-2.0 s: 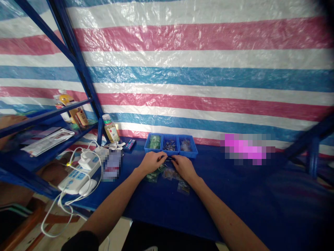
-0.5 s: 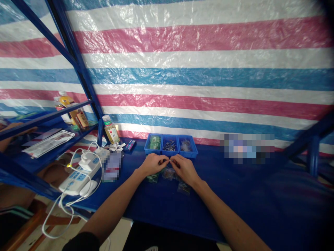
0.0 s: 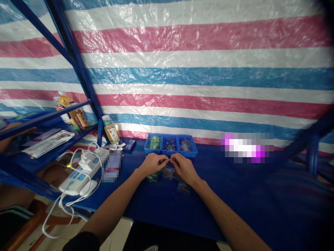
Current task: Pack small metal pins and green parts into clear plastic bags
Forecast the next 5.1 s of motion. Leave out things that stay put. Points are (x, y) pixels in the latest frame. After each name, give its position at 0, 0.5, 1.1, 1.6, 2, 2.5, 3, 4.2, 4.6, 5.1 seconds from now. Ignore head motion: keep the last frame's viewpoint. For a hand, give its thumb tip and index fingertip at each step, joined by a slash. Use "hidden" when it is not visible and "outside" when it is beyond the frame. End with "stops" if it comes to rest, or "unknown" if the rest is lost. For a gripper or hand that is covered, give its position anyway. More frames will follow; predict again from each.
small metal pin: (170, 160) (170, 160) (170, 160) (170, 159) (170, 159) (170, 159) (170, 159) (175, 153) hidden hidden
right hand: (172, 161)/(171, 162) (173, 161)/(170, 161) (173, 160)/(171, 163) (173, 160)/(171, 162) (173, 160)/(171, 162) (174, 160)/(172, 161) (173, 160)/(171, 160) (177, 154)/(177, 155) (175, 156)/(173, 154) (170, 161)/(169, 163)

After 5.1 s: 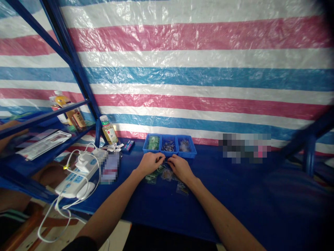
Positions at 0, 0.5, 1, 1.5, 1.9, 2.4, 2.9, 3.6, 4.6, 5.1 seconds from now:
right hand: (169, 162)/(167, 164) (174, 158)/(172, 160) (170, 162)/(168, 163) (170, 161)/(169, 163) (171, 162)/(167, 162) (171, 162)/(169, 163) (171, 162)/(169, 163) (173, 159)/(171, 162) (175, 157)/(174, 145) (166, 168)/(167, 169)

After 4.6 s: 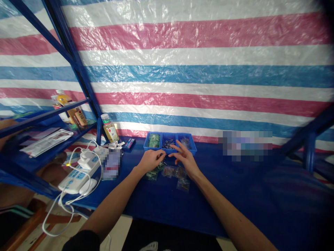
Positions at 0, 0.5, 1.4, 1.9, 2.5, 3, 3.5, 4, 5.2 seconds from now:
right hand: (175, 154)/(174, 142) (166, 165)/(168, 166) (173, 157)/(173, 159) (172, 157)/(171, 158) (170, 158)/(169, 160) stops

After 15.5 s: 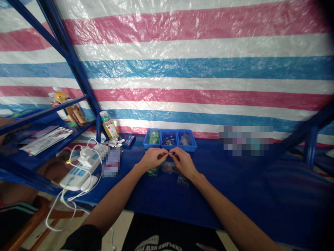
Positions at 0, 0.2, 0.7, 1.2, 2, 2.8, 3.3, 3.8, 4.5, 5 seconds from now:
small clear plastic bag of parts: (183, 181) (183, 181) (183, 181) (183, 181) (181, 165) (175, 161) stops
small dark tool: (161, 155) (161, 155) (156, 150) (157, 152) (159, 154) (163, 157) (163, 157) (163, 157) hidden hidden
small metal pin: (169, 153) (169, 153) (176, 144) hidden hidden hidden hidden hidden hidden hidden
left hand: (168, 156)/(168, 156) (168, 156)/(169, 156) (163, 150)/(163, 151) (163, 151)/(163, 152) (166, 153)/(166, 154) (171, 158)/(171, 157) (171, 159)/(170, 158) (170, 158)/(171, 157) (170, 156)/(169, 158) (171, 159)/(170, 157)
right hand: (172, 155)/(169, 155) (172, 154)/(170, 155) (179, 145)/(177, 145) (179, 159)/(179, 159) (178, 172)/(179, 164) (174, 158)/(174, 158) (172, 158)/(172, 158) (172, 159)/(173, 157) stops

